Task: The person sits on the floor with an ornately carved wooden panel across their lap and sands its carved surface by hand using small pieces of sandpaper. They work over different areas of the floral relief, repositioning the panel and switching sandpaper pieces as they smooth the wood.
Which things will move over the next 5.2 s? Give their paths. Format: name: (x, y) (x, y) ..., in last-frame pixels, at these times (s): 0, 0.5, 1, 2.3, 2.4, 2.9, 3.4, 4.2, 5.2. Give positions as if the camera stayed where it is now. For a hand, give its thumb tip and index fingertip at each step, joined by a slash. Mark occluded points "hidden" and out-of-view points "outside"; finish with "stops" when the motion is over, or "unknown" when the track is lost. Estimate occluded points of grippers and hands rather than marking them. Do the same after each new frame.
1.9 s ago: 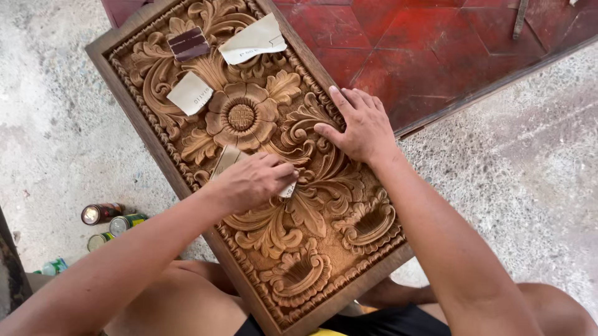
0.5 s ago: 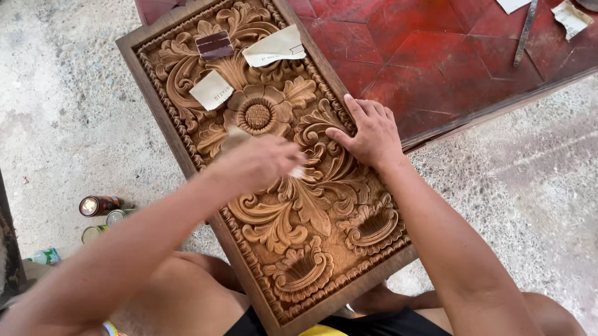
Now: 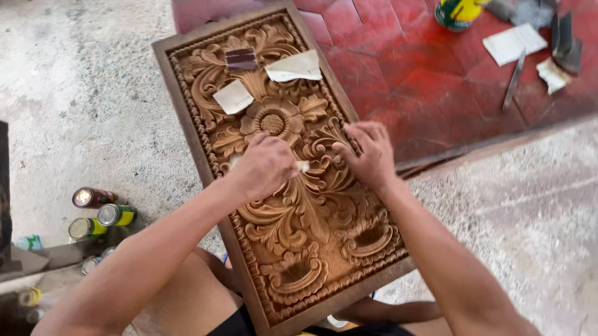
large maroon sandpaper piece with white backing: (271, 166) (353, 186) (357, 159) (366, 174) (354, 162) (361, 178) (333, 167) (353, 192) (330, 187)
left hand: (292, 178)/(298, 170) (223, 158)/(177, 147) (242, 169)/(187, 158) (243, 176)/(193, 165) (244, 177)/(194, 167) (242, 175)/(191, 166) (242, 173)/(190, 162) (240, 173)/(190, 162) (239, 181)/(197, 166)
right hand: (327, 140)/(341, 111) (331, 174)/(327, 162) (330, 187)/(314, 180) (328, 193)/(333, 186) (330, 182)/(327, 177) (329, 194)/(320, 185) (312, 171)/(311, 166) (321, 185)/(304, 175) (321, 193)/(311, 179)

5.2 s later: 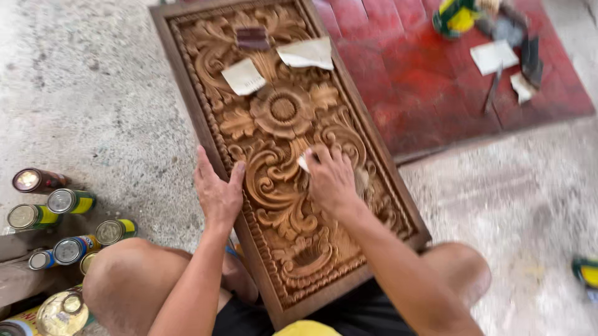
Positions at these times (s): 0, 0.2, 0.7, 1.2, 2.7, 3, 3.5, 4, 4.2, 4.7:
carved wooden panel: (294, 145) (294, 144) (296, 143) (298, 146) (298, 144) (299, 144) (300, 148) (309, 148) (309, 148) (303, 149)
large maroon sandpaper piece with white backing: (335, 174) (339, 180) (342, 188) (341, 189) (328, 163) (331, 167) (347, 159) (362, 219) (325, 267) (273, 174)
left hand: (244, 162)/(196, 144) (241, 162)/(193, 144) (241, 159)/(192, 142) (240, 163)/(198, 153) (240, 162)/(205, 151) (243, 158)/(209, 146) (241, 160)/(204, 152) (261, 192)/(250, 182) (316, 252)/(309, 242) (286, 187)/(291, 164)
right hand: (326, 179)/(315, 165) (321, 172)/(311, 160) (325, 178)/(309, 156) (322, 187)/(320, 173) (303, 151)/(296, 152) (315, 150)/(300, 140) (328, 168)/(320, 156) (332, 218)/(333, 202) (335, 254)/(321, 253) (368, 152)/(373, 151)

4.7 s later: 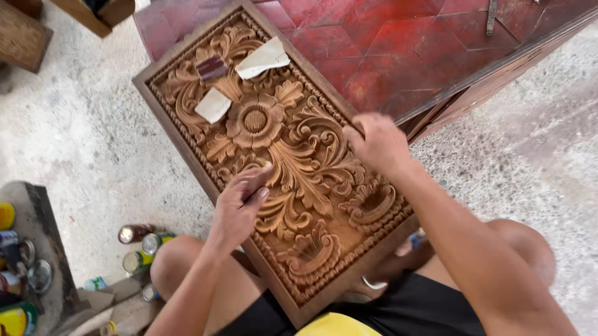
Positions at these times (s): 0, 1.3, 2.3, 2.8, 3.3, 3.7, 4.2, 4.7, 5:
large maroon sandpaper piece with white backing: (250, 185) (282, 169) (247, 167) (284, 165) (263, 169) (362, 160) (343, 144) (341, 137) (341, 148)
left hand: (266, 193)/(266, 170) (293, 173)/(309, 152) (266, 168)/(277, 154) (308, 167)/(309, 162) (298, 175)/(299, 166) (236, 158)/(228, 160) (226, 150)/(189, 144) (227, 152)/(194, 147) (227, 152)/(195, 146)
right hand: (346, 131)/(357, 127) (328, 115)/(351, 92) (327, 159)/(350, 109) (336, 147)/(345, 111) (322, 149)/(327, 123) (360, 144)/(342, 145) (331, 161)/(314, 154) (330, 156)/(307, 143) (341, 155)/(311, 154)

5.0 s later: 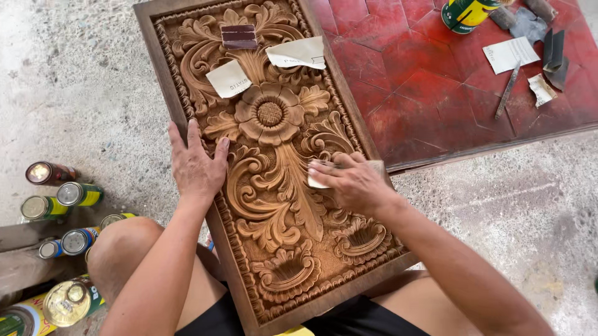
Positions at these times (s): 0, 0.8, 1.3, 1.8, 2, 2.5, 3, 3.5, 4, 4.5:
large maroon sandpaper piece with white backing: (344, 175) (355, 173) (328, 170) (324, 157) (342, 173) (320, 162) (316, 157) (313, 164) (315, 164) (324, 162)
left hand: (225, 137)/(189, 117) (226, 137)/(189, 117) (225, 136)/(187, 115) (225, 136)/(189, 114) (227, 138)/(191, 114) (230, 153)/(196, 127) (232, 156)/(199, 133) (229, 158)/(197, 136) (234, 159)/(203, 135) (234, 157)/(200, 133)
right hand: (341, 181)/(312, 169) (327, 183)/(315, 177) (310, 168)/(298, 158) (308, 156)/(297, 147) (327, 174)/(309, 166) (303, 155)/(283, 139) (304, 158)/(285, 142) (299, 167)/(291, 154) (301, 161)/(296, 153) (303, 164)/(298, 155)

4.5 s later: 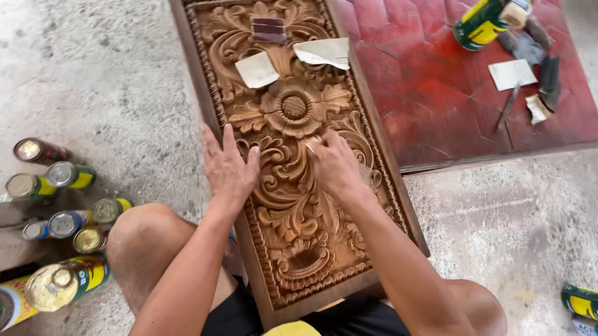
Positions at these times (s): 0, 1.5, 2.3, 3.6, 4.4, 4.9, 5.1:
carved wooden panel: (304, 144) (306, 146) (306, 144) (313, 152) (304, 150) stops
large maroon sandpaper piece with white backing: (338, 161) (350, 171) (338, 153) (297, 242) (296, 161) stops
left hand: (254, 149)/(222, 123) (252, 149)/(220, 124) (256, 146)/(225, 120) (286, 214)/(297, 210) (319, 170)/(320, 166) (303, 167)/(316, 164) (309, 170)/(322, 164)
right hand: (318, 162)/(312, 152) (322, 161)/(331, 171) (315, 145)/(311, 145) (310, 244)/(305, 243) (354, 136)/(379, 118) stops

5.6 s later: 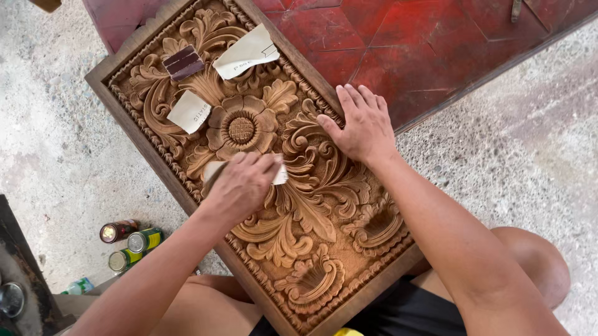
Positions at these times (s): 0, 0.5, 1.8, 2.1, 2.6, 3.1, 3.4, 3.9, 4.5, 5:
large maroon sandpaper piece with white backing: (246, 173) (274, 172) (269, 176) (279, 179) (278, 171) (274, 163) (273, 159) (265, 178) (270, 172) (226, 189)
left hand: (273, 172)/(288, 161) (290, 172)/(297, 161) (294, 168)/(300, 157) (293, 177)/(300, 158) (288, 174)/(304, 158) (285, 168)/(297, 158) (282, 166)/(294, 155) (296, 170)/(303, 157) (295, 171)/(305, 157) (237, 198)/(243, 193)
right hand: (318, 116)/(341, 80) (315, 113)/(338, 74) (313, 113)/(340, 76) (315, 111)/(340, 77) (315, 112)/(341, 78) (316, 111)/(339, 77) (315, 111)/(339, 79) (313, 110)/(338, 77) stops

